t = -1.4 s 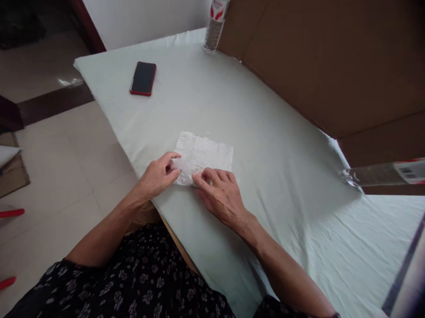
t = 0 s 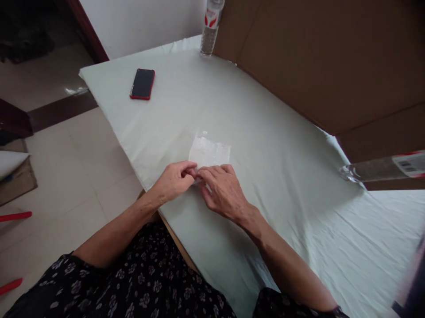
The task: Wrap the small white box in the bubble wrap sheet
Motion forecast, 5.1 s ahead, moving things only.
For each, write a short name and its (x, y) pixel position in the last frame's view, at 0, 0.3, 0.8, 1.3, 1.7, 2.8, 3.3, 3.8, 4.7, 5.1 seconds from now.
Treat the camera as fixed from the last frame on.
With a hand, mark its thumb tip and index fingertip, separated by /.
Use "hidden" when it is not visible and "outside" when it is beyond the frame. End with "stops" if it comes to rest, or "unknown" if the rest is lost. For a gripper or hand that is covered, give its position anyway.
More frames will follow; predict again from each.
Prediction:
bubble wrap sheet: (209, 156) (211, 164) (209, 162) (205, 160) (200, 161) (200, 161) (199, 160) (199, 173) (201, 177) (200, 172)
left hand: (193, 177)/(200, 170) (199, 176)/(200, 179) (199, 179)/(200, 178) (202, 181)/(201, 180) (197, 182)/(203, 168) (197, 179)/(208, 175) (198, 180)/(208, 176) (194, 176)/(192, 157) (194, 178)/(199, 170) (197, 165)/(191, 173)
right hand: (203, 183)/(197, 178) (228, 187)/(233, 178) (212, 177)/(228, 161) (208, 173)/(220, 155) (208, 183)/(212, 159) (210, 156)/(213, 149) (199, 147)/(204, 149) (203, 168)/(200, 167) (206, 180)/(200, 175) (198, 178)/(202, 156)

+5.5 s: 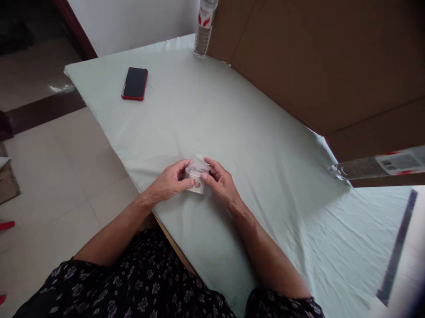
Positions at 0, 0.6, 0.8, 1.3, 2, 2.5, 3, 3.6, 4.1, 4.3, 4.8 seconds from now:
bubble wrap sheet: (197, 175) (196, 175) (197, 176) (196, 174) (195, 174) (203, 170) (202, 172) (204, 171) (206, 172) (209, 171) (210, 173)
small white box with red logo: (196, 183) (196, 182) (196, 182) (196, 177) (195, 174) (203, 170) (202, 172) (203, 173) (207, 178) (208, 183) (211, 187)
left hand: (198, 182)/(202, 165) (194, 182)/(191, 155) (193, 178)/(192, 155) (193, 171)/(194, 157) (184, 168)/(188, 156) (196, 171)/(197, 152) (194, 173)/(196, 156) (195, 175)/(197, 157) (199, 184)/(199, 152) (196, 185)/(200, 153) (200, 186)/(207, 164)
right hand: (201, 174)/(202, 158) (198, 156)/(198, 161) (200, 157)/(200, 161) (198, 166)/(194, 169) (206, 183)/(211, 160) (200, 182)/(209, 153) (207, 177)/(206, 167) (208, 159)/(205, 163) (217, 143)/(214, 150) (218, 131)/(216, 138) (228, 135)/(229, 143)

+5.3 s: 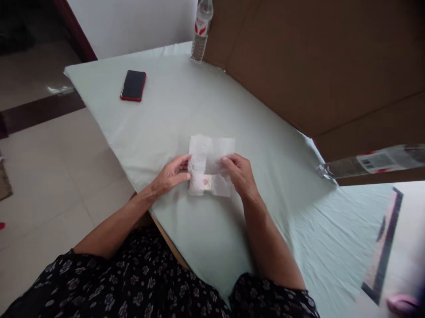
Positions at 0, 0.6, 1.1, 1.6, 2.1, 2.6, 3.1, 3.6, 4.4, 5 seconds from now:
bubble wrap sheet: (211, 166) (209, 164) (215, 163) (206, 170) (202, 176) (202, 174) (199, 169) stops
small white box with red logo: (204, 182) (206, 179) (206, 176) (206, 176) (208, 175) (257, 182) (256, 181) (256, 181) (256, 181) (199, 170)
left hand: (192, 175)/(195, 157) (182, 158)/(180, 162) (198, 167)/(208, 158) unknown
right hand: (221, 157)/(220, 164) (228, 157)/(228, 163) (221, 169)/(223, 159) (208, 218)/(201, 218) (209, 181)/(209, 165) (246, 184)/(255, 168) (196, 177)/(198, 162) (198, 175)/(200, 162) (252, 186)/(260, 174) (199, 178)/(200, 162)

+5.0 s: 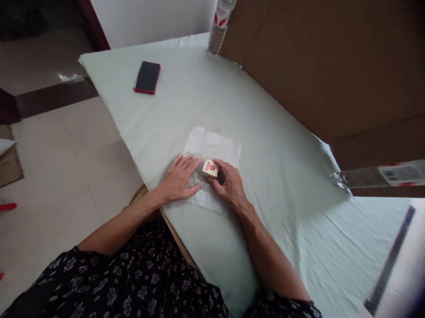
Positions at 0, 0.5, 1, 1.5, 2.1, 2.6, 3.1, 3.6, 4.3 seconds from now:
bubble wrap sheet: (211, 168) (211, 168) (210, 164) (213, 154) (215, 156) (216, 156) (212, 155) (218, 154) (224, 164)
small white box with red logo: (210, 169) (210, 168) (211, 168) (213, 168) (212, 172) (206, 172) hidden hidden (217, 174)
left hand: (198, 185)/(201, 159) (198, 186)/(202, 159) (185, 203)/(196, 187) (204, 168)/(201, 170) (207, 167)/(202, 168) (203, 166)/(201, 161) (188, 163)/(180, 155) (199, 161)/(197, 162) (212, 171)/(213, 175)
right hand: (209, 176)/(211, 160) (211, 178)/(214, 159) (217, 200)/(210, 197) (225, 168)/(224, 172) (222, 168)/(222, 171) (210, 181)/(203, 172) (208, 174)/(203, 170) (207, 174)/(204, 170) (242, 186)/(246, 179)

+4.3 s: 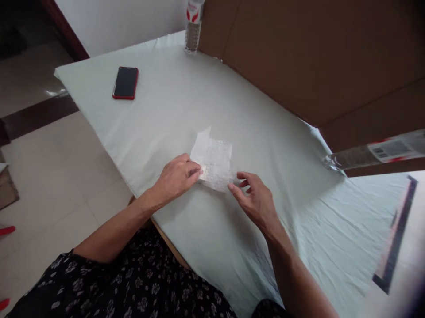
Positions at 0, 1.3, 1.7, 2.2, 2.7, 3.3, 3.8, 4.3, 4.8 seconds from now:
bubble wrap sheet: (212, 162) (200, 154) (200, 158) (201, 161) (201, 159) (203, 177) (199, 182) (200, 177) (202, 175)
small white box with red logo: (205, 172) hidden hidden hidden hidden hidden hidden (198, 183) (202, 181)
left hand: (198, 171)/(200, 174) (198, 174)/(204, 170) (195, 175)/(194, 167) (197, 176)/(196, 174) (199, 176)/(209, 170) (199, 176)/(195, 153) (187, 187)/(197, 173) (200, 173)/(200, 168) (202, 176)/(202, 167)
right hand: (230, 182)/(235, 174) (204, 168)/(209, 151) (204, 182)/(200, 157) (218, 158)/(218, 155) (198, 155)/(207, 155) (205, 174)/(195, 172) (207, 185)/(195, 173) (203, 173)/(199, 173) (200, 179)/(200, 171)

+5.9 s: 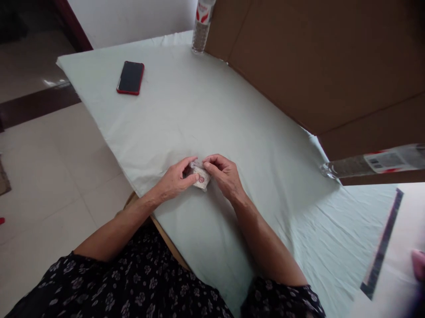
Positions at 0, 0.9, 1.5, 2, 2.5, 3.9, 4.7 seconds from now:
small white box with red logo: (200, 178) (199, 177) (200, 174) (201, 172) stops
left hand: (199, 175)/(198, 158) (195, 169)/(197, 157) (191, 169)/(195, 159) (192, 169)/(195, 158) (186, 169)/(193, 156) (201, 175)/(203, 154) (200, 177)/(202, 152)
right hand: (204, 162)/(203, 165) (204, 172)/(198, 170) (214, 186)/(217, 172) (200, 182)/(203, 160) (209, 180)/(217, 158) (213, 163)/(209, 166) (211, 161)/(208, 166)

